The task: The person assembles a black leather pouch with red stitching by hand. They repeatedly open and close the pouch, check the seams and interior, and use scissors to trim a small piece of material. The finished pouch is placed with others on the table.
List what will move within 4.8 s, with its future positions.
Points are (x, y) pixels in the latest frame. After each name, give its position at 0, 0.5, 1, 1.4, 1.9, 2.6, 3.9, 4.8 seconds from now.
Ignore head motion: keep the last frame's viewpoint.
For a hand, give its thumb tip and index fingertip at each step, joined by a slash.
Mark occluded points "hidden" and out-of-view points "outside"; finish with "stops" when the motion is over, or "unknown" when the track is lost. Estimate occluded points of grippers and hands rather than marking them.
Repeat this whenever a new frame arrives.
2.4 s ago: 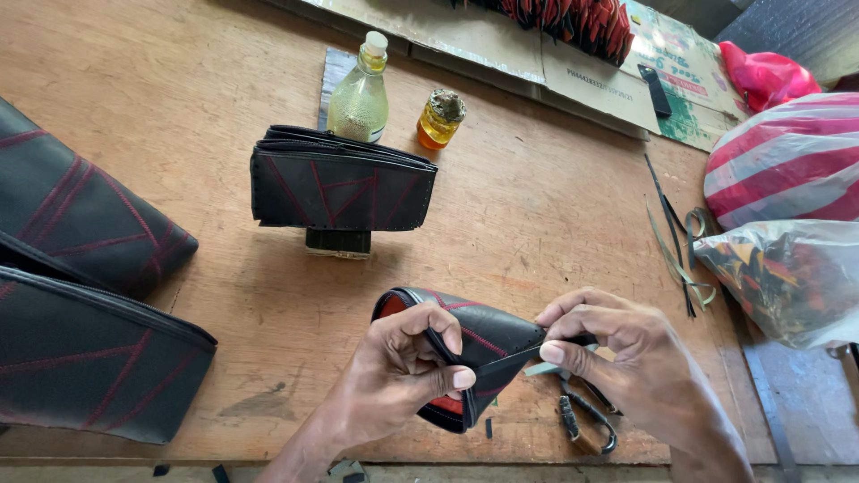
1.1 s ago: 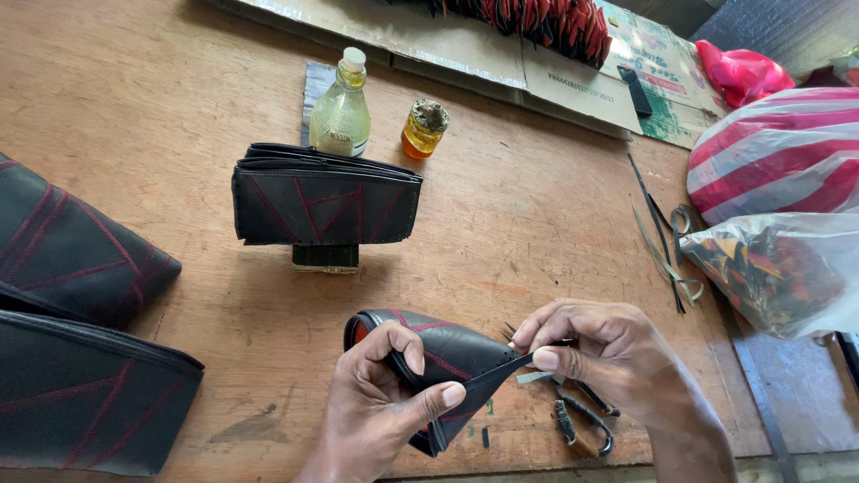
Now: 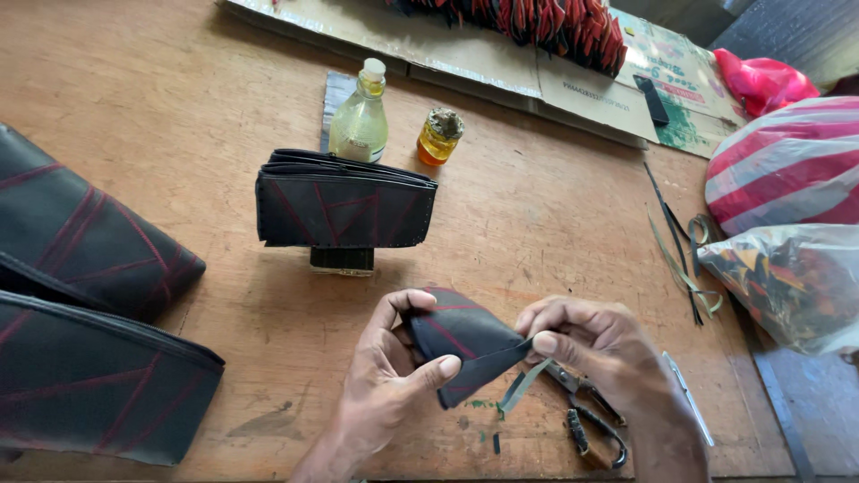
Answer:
black leather pouch with red stitching: (463, 342) (402, 346) (399, 379) (403, 344) (412, 335) (436, 316) (446, 307) (445, 339)
thin black leather trim strip: (526, 360) (468, 363) (436, 440) (417, 435) (415, 436) (433, 427) (453, 373) (449, 445)
left hand: (454, 360)/(428, 302) (371, 393)/(372, 337) outside/(349, 354) (393, 455)/(397, 392) (406, 457)/(413, 378) (406, 433)/(440, 379) (429, 419)/(446, 340) (409, 466)/(430, 381)
right hand: (539, 343)/(533, 341) (485, 337)/(484, 335) (431, 449)/(431, 434) (403, 444)/(422, 428) (417, 429)/(429, 429) (444, 407)/(436, 404) (465, 349)/(483, 334) (470, 428)/(478, 432)

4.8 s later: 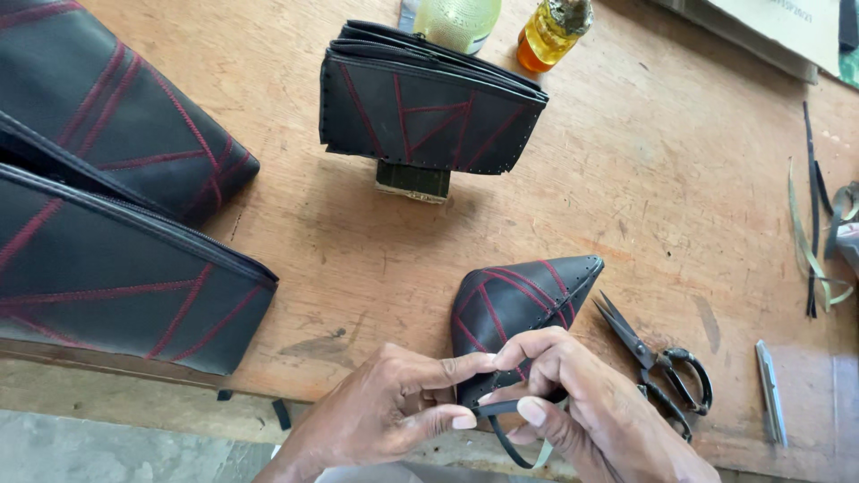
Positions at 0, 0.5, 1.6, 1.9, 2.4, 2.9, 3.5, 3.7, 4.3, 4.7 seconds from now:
black leather pouch with red stitching: (517, 317) (511, 318) (505, 316) (507, 312) (519, 330) (519, 332) (517, 335) (524, 335) (539, 332) (540, 329)
thin black leather trim strip: (505, 409) (500, 392) (498, 376) (506, 372) (576, 313) (574, 312) (565, 318) (559, 319) (588, 287) (585, 284)
left hand: (469, 419)/(497, 352) (462, 409)/(495, 357) (452, 397)/(483, 312) (485, 386)/(493, 325) (492, 366)/(500, 290) (492, 367)/(499, 292) (497, 367)/(497, 290) (520, 345)/(506, 263) (545, 318)/(549, 259) (545, 317)/(546, 263)
right hand: (526, 400)/(531, 402) (522, 384)/(538, 371) (513, 347)/(529, 338) (510, 354)/(525, 334) (558, 323)/(578, 306) (556, 318)/(576, 306) (553, 329)/(567, 312) (548, 327)/(564, 308) (609, 287)/(613, 276) (601, 286)/(597, 271)

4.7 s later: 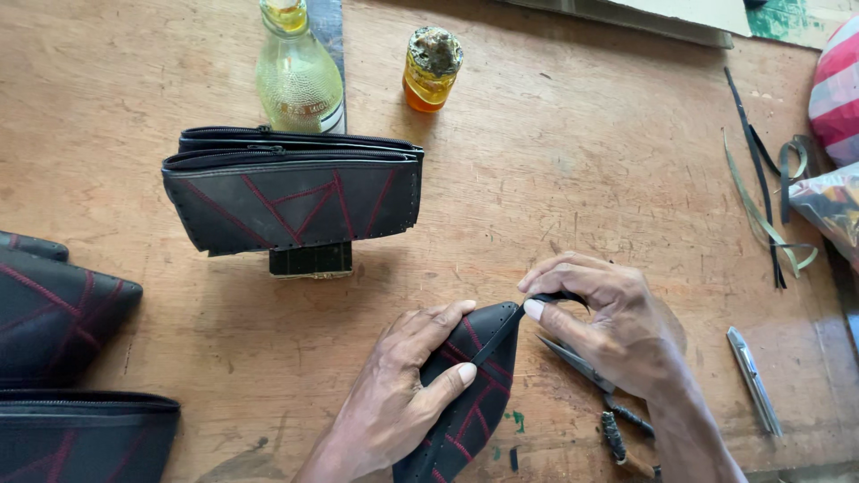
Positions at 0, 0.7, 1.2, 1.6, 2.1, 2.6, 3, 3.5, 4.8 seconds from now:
black leather pouch with red stitching: (470, 386) (473, 388) (472, 388) (474, 387) (476, 385) (474, 383) (467, 389) (478, 404) outside
thin black leather trim strip: (513, 321) (511, 358) (516, 315) (517, 308) (517, 303) (515, 300) (522, 291) (497, 450) outside
left hand: (472, 372)/(467, 307) (472, 368)/(469, 297) (470, 368)/(470, 297) (470, 369)/(471, 301) (471, 367)/(473, 295) (475, 365)/(472, 302) (507, 332)/(485, 290) (467, 419)/(474, 323) outside
right hand: (533, 317)/(526, 301) (539, 351)/(530, 341) (533, 307)/(534, 305) (526, 301)/(529, 298) (524, 298)/(522, 295) (524, 295)/(512, 292) (522, 288)/(508, 291) (552, 443)/(539, 429) outside

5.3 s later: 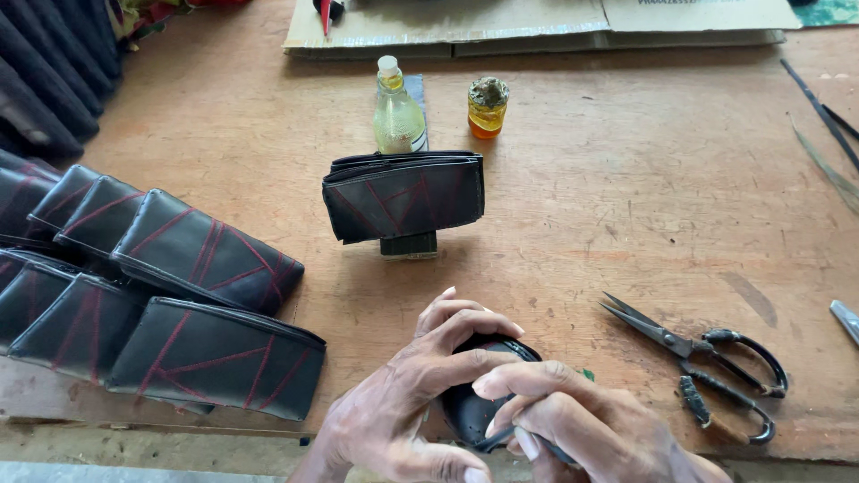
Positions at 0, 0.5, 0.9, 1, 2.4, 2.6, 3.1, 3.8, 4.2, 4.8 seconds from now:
black leather pouch with red stitching: (481, 396) (473, 404) (472, 413) (470, 414) (467, 410) (466, 412) (463, 409) (461, 407) (458, 405) (463, 415)
thin black leather trim strip: (502, 437) (501, 434) (505, 426) (504, 426) (500, 409) (495, 408) (494, 406) (494, 401) (490, 399) (490, 409)
left hand: outside/(529, 372) (494, 447)/(500, 354) (483, 459)/(469, 373) (483, 456)/(464, 380) (479, 444)/(444, 387) (475, 452)/(437, 388) (473, 446)/(433, 395) (475, 446)/(434, 387) (435, 412)/(430, 386) (426, 453)/(433, 390)
right hand: (527, 430)/(522, 423) (508, 431)/(517, 424) (506, 428)/(520, 410) (507, 427)/(517, 409) (512, 380)/(522, 383) (501, 374)/(508, 381) (504, 372)/(505, 379) (508, 358)/(509, 374) (502, 353)/(505, 368) (490, 362)/(493, 372)

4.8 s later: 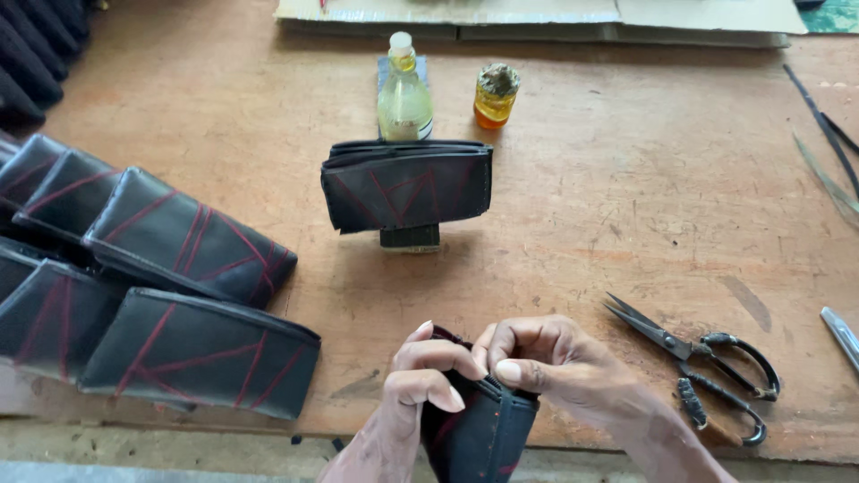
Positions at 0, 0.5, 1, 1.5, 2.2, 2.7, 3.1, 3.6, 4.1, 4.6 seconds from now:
black leather pouch with red stitching: (478, 423) (479, 426) (470, 412) (449, 348) (518, 294) (540, 271) (544, 278) (554, 274) stops
black-handled scissors: (691, 357) (691, 357) (691, 357) (691, 357) (691, 357) (672, 372) (641, 391) (569, 397) stops
thin black leather trim strip: (503, 416) (512, 398) (515, 397) hidden hidden (531, 303) (535, 307) (546, 311) hidden hidden
left hand: (443, 465)/(447, 396) (462, 475)/(454, 401) (455, 461)/(450, 373) (463, 365)/(404, 269) (538, 334)/(509, 322) (518, 300)/(515, 262) (527, 303)/(529, 264) (532, 315)/(542, 271) (536, 321)/(541, 271) (534, 324)/(540, 273)
right hand: (506, 367)/(505, 376) (515, 415)/(482, 353) (514, 450)/(478, 373) (522, 367)/(502, 299) (567, 335)/(592, 279) (698, 416)/(705, 372) (623, 405)/(626, 388) (567, 416)/(599, 421) (586, 407)/(595, 419) (595, 402)/(594, 409)

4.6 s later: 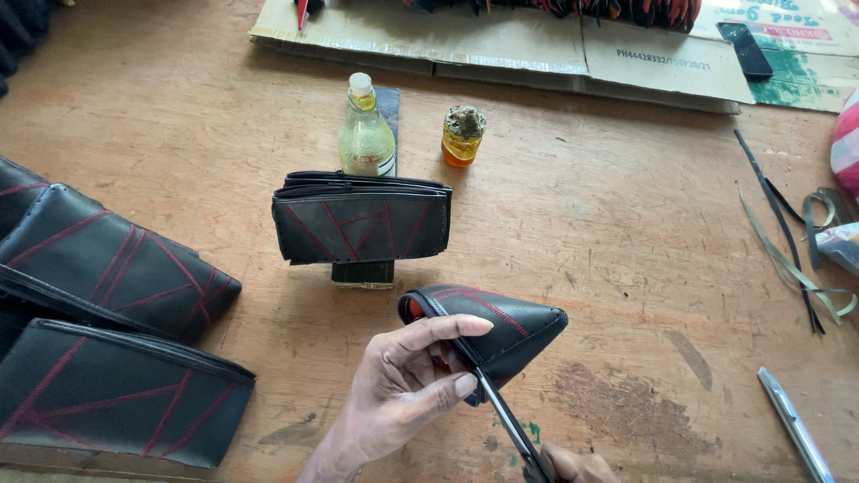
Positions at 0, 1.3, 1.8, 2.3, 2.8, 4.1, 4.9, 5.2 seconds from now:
black leather pouch with red stitching: (494, 333) (544, 363) (615, 375) (548, 445) (615, 413) (634, 431) (570, 362) (571, 368)
black-handled scissors: (518, 437) (564, 333) stops
left hand: (469, 383)/(481, 328) (436, 350)/(448, 309) (413, 368)/(426, 329) (404, 395)/(419, 362) (412, 392)/(426, 357) (418, 410)/(431, 368) (426, 421)/(443, 384) (432, 432)/(447, 397)
right hand: (541, 451)/(541, 457) (551, 412)/(542, 381) (523, 426)/(545, 395) (510, 444)/(526, 409) (555, 402)/(574, 377) (577, 441)/(580, 399) (572, 401)/(554, 342) (560, 398)/(557, 393)

